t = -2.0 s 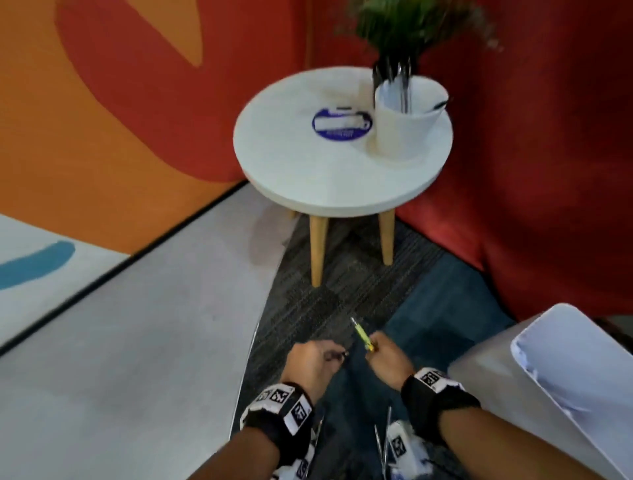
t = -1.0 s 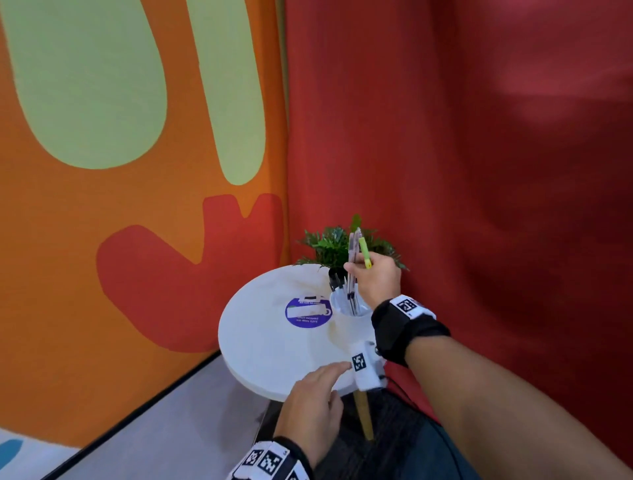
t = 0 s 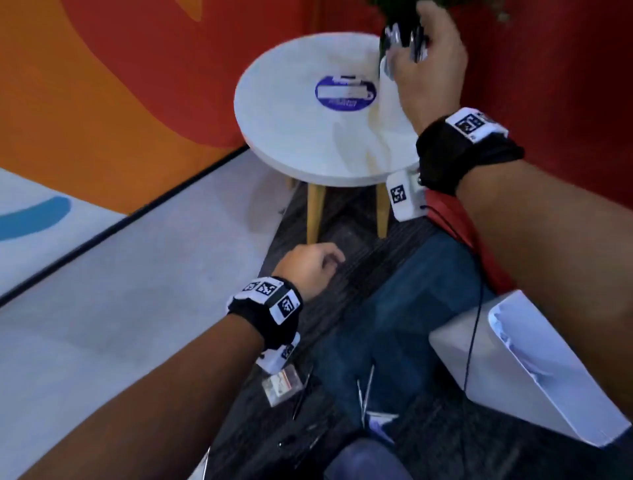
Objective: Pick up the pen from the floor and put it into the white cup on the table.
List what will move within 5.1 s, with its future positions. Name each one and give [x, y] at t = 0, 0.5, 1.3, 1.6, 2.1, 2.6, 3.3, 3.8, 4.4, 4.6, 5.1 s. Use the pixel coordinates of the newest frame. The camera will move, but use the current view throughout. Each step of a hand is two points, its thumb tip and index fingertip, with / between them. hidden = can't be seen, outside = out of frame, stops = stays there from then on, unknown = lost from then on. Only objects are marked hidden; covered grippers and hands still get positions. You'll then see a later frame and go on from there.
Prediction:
clear ballpoint pen: [369, 389] [369, 389] [350, 390] [355, 355] [392, 245] outside [459, 19] hidden hidden hidden hidden
black-capped pen: [303, 394] hidden hidden hidden [333, 257] [381, 58] [458, 0] hidden hidden hidden hidden
black-capped pen: [360, 402] [360, 402] [360, 402] [360, 402] [360, 402] [360, 402] [360, 402] [360, 402] [360, 402] [356, 419] [356, 423]
black-capped pen: [298, 435] [298, 435] [298, 435] [298, 435] [298, 435] [298, 435] [298, 435] [298, 435] [298, 435] [300, 421] [307, 383]
left hand: [330, 266]/[343, 264] [310, 379]/[311, 376] [304, 373]/[315, 373] [319, 363]/[334, 348] [330, 257]/[318, 258] [340, 129]/[347, 135] [424, 34]/[414, 49] [414, 90]/[413, 73] [331, 372]/[327, 371] [318, 408]/[316, 400] [319, 413]/[317, 411]
right hand: [399, 51]/[412, 30] [364, 379]/[364, 377] [363, 388]/[358, 386] [370, 364]/[367, 361] [384, 249]/[386, 209] outside [452, 47]/outside [458, 81]/[432, 54] [359, 381]/[349, 388] [358, 399]/[344, 411] [358, 407]/[351, 407]

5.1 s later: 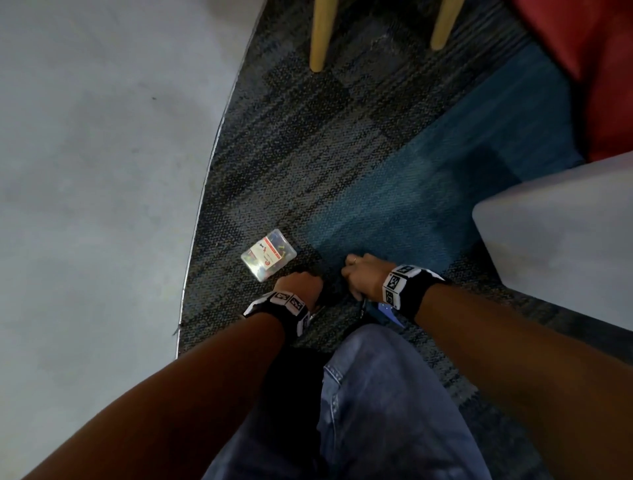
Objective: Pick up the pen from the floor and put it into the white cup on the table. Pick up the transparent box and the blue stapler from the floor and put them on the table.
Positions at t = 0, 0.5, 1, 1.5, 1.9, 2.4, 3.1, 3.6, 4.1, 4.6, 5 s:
black-capped pen: [362, 305] [384, 213] hidden hidden hidden hidden hidden hidden hidden hidden hidden
black-capped pen: [314, 255] [325, 196] hidden hidden hidden hidden hidden hidden hidden hidden hidden
black-capped pen: [302, 326] [302, 326] [302, 326] [302, 326] [302, 326] [302, 326] [302, 326] [351, 235] outside hidden hidden
small transparent box: [268, 254] [268, 254] [268, 254] [268, 254] [268, 254] [268, 254] [278, 252] [286, 254] [344, 2] hidden outside
left hand: [317, 292]/[313, 289] [360, 212]/[360, 216] unknown
right hand: [365, 288]/[357, 287] [405, 217]/[396, 210] unknown

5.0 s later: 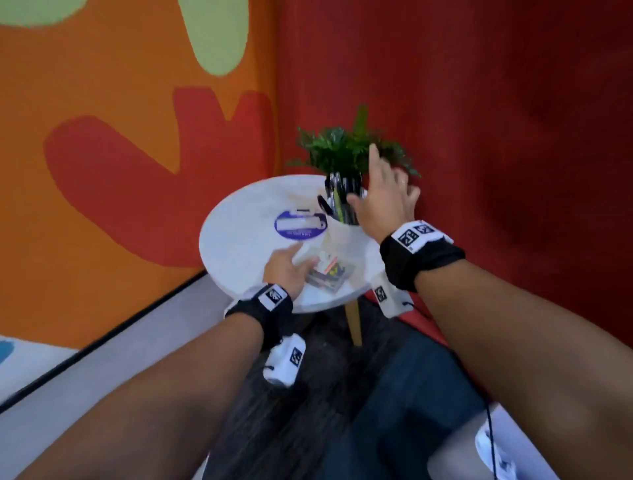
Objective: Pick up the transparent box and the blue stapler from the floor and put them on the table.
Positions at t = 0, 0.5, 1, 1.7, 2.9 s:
blue stapler: outside outside outside outside [288, 263]
left hand: [317, 256]/[301, 243] [345, 479]/outside outside outside/[324, 463] [277, 280]/[279, 288]
right hand: [351, 194]/[373, 150] outside outside outside/[318, 458] [270, 270]/[278, 265]

